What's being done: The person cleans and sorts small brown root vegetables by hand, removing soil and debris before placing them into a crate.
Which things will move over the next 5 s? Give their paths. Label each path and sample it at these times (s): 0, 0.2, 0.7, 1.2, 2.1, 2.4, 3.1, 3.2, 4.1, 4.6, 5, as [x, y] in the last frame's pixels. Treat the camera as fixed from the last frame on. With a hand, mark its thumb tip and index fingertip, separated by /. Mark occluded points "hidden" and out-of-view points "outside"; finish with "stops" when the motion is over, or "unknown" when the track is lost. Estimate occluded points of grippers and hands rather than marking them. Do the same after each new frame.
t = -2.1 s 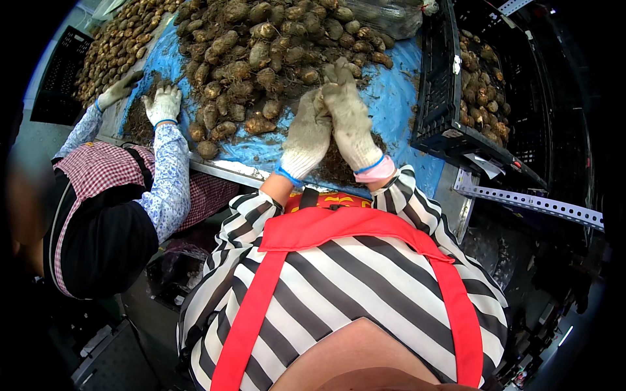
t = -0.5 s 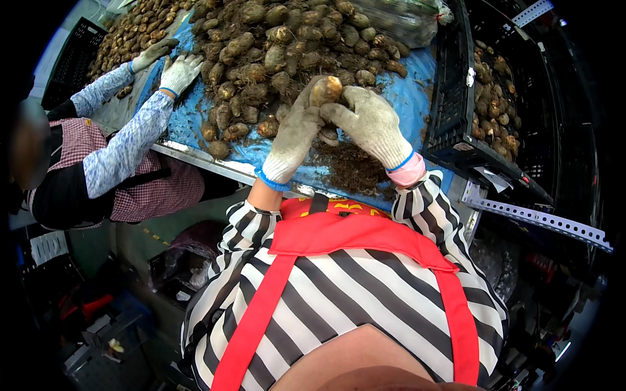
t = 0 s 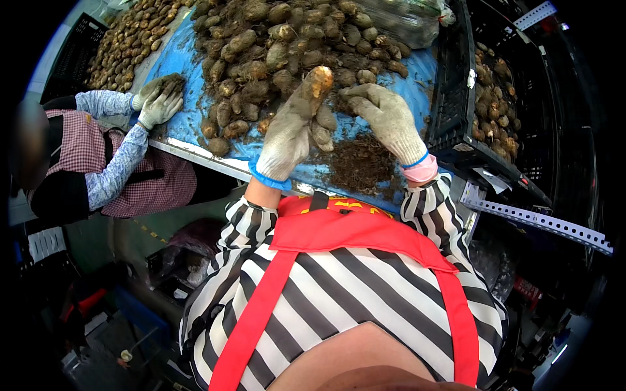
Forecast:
brown taro root with orange tip: [317, 85] [327, 88] [324, 89] [333, 93] [318, 95] [323, 95] [334, 100] [334, 101] [348, 91] [351, 93] [337, 109]
left hand: [313, 105]/[322, 78] [319, 109]/[323, 77] [312, 111]/[324, 84] [326, 114]/[320, 71] [312, 115]/[292, 69] [313, 113]/[305, 76] [315, 103]/[318, 75] [318, 108]/[323, 82] [310, 111]/[316, 99] [314, 114]/[315, 108] [312, 117]/[319, 111]
right hand: [351, 101]/[348, 99] [334, 101]/[341, 106] [341, 97]/[340, 86] [334, 109]/[344, 112] [347, 110]/[344, 100] [356, 109]/[354, 94] [334, 112]/[338, 92] [333, 111]/[337, 92] [367, 92]/[348, 92] [367, 94]/[347, 88] [354, 105]/[334, 105]

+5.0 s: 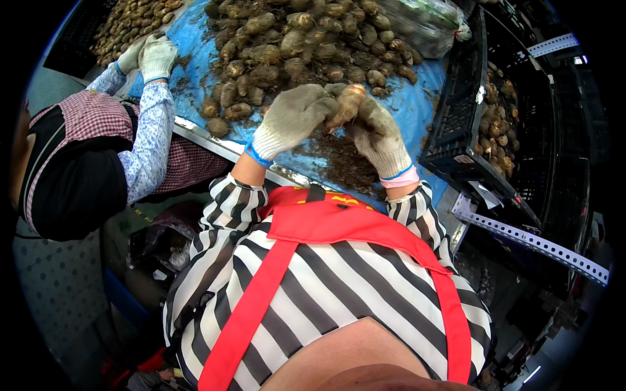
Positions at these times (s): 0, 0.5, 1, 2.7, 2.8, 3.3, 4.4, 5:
brown taro root with orange tip: [345, 105] [348, 106] [315, 115] [298, 113] [302, 111] [309, 107] hidden hidden
left hand: [319, 109]/[326, 104] [323, 132]/[332, 112] [307, 130]/[316, 124] [312, 129]/[288, 95] [313, 129]/[293, 99] [304, 129]/[305, 95] [333, 157]/[343, 137] [353, 134]/[350, 104]
right hand: [364, 103]/[345, 100] [355, 116]/[345, 99] [343, 149]/[346, 148] [312, 118]/[309, 99] [317, 115]/[313, 99] [340, 107]/[334, 93] [326, 141]/[313, 114] [372, 163]/[365, 120]

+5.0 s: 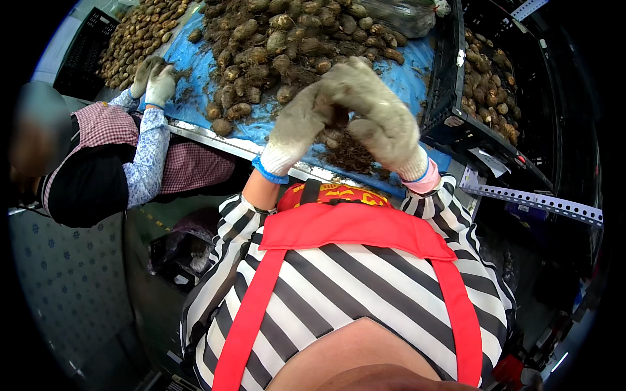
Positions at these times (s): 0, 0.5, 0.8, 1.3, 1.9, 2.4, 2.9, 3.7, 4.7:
brown taro root with orange tip: hidden [341, 106] [331, 93] [314, 74] [335, 87] [329, 103] [343, 87] [350, 92] [348, 95]
left hand: [335, 110]/[333, 86] [341, 113]/[339, 95] [318, 85]/[302, 60] [318, 89]/[297, 57] [292, 85]/[302, 77] [314, 91]/[320, 88] [323, 109]/[331, 97] [338, 104]/[331, 78] [337, 108]/[334, 76]
right hand: [346, 127]/[336, 91] [328, 84]/[315, 44] [307, 110]/[308, 75] [338, 84]/[344, 51] [337, 97]/[333, 78] [319, 119]/[325, 84] [347, 97]/[341, 69] [379, 62]/[361, 62] [358, 91]/[349, 66]

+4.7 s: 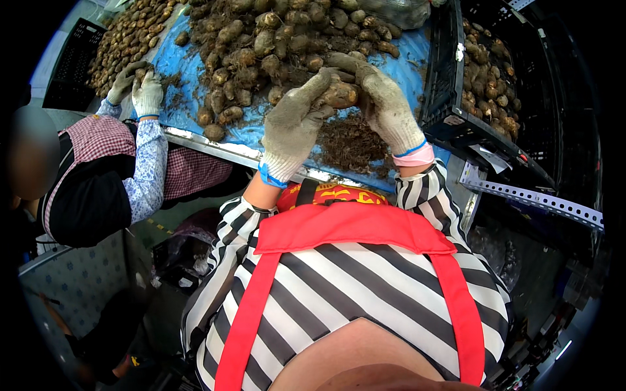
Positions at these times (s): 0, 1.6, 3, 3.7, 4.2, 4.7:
brown taro root with orange tip: [338, 95] [330, 112] [316, 101] [321, 113] [317, 109] [305, 118]
left hand: [327, 110]/[322, 76] [313, 108]/[315, 95] [303, 121]/[299, 94] [302, 130]/[307, 99] [304, 121]/[303, 88] [282, 94]/[289, 88]
right hand: [348, 91]/[338, 64] [337, 126]/[327, 88] [321, 116]/[321, 79] [338, 93]/[325, 85] [334, 100]/[316, 89] [315, 119]/[310, 102]

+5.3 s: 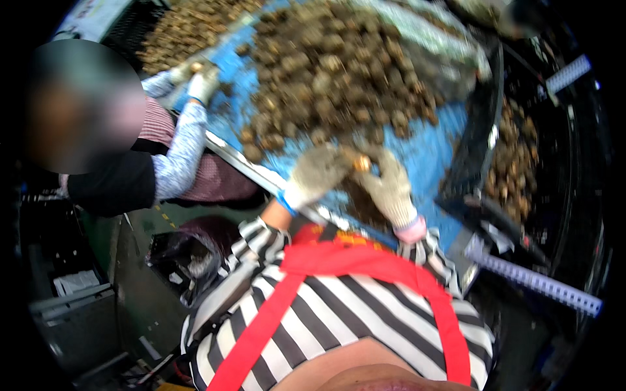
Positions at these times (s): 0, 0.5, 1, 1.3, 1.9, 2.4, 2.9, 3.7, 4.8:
brown taro root with orange tip: [356, 160] [366, 187] hidden hidden hidden hidden hidden hidden hidden
brown taro root with pale tip: [331, 64] [331, 64] [331, 64] [331, 64] [331, 64] [331, 64] [335, 63] [346, 146] [344, 140]
left hand: [344, 167]/[341, 160] [305, 162]/[303, 162] [299, 159]/[299, 155] [304, 160]/[305, 158] [299, 159]/[297, 160] [296, 160]/[293, 158] [301, 160]/[299, 157] [335, 157]/[343, 135] [345, 159]/[343, 130]
right hand: [359, 176]/[363, 149] [369, 190]/[364, 173] [249, 76]/[242, 62] [345, 131]/[340, 133] [379, 133]/[373, 119] [357, 92]/[363, 82] [329, 64]/[351, 56] [347, 159]/[351, 124] [386, 138]/[371, 99]

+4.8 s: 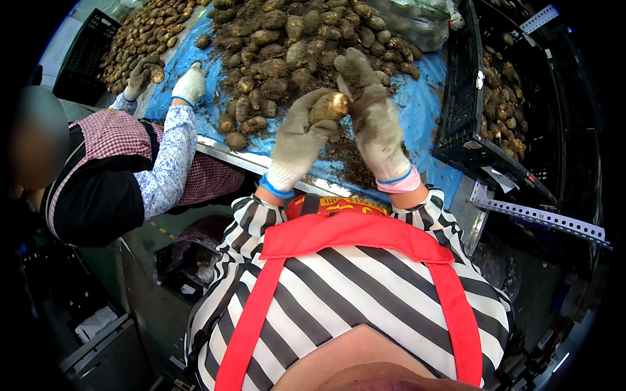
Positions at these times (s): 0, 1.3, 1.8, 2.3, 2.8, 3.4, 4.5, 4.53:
brown taro root with pale tip: [332, 106] hidden [347, 132] [329, 99] [308, 64] [311, 73] [311, 98] [310, 98]
left hand: [337, 125]/[327, 97] [347, 153]/[343, 138] [350, 147]/[342, 119] [334, 110]/[327, 88] [307, 89]/[304, 62] [308, 104]/[303, 65] [325, 114]/[305, 63] [328, 116]/[304, 62]
right hand: [379, 93]/[352, 59] [331, 136]/[314, 126] [334, 122]/[322, 103] [324, 73]/[322, 37] [346, 84]/[343, 58] [333, 84]/[333, 75] [346, 81]/[340, 75] [346, 82]/[340, 75]

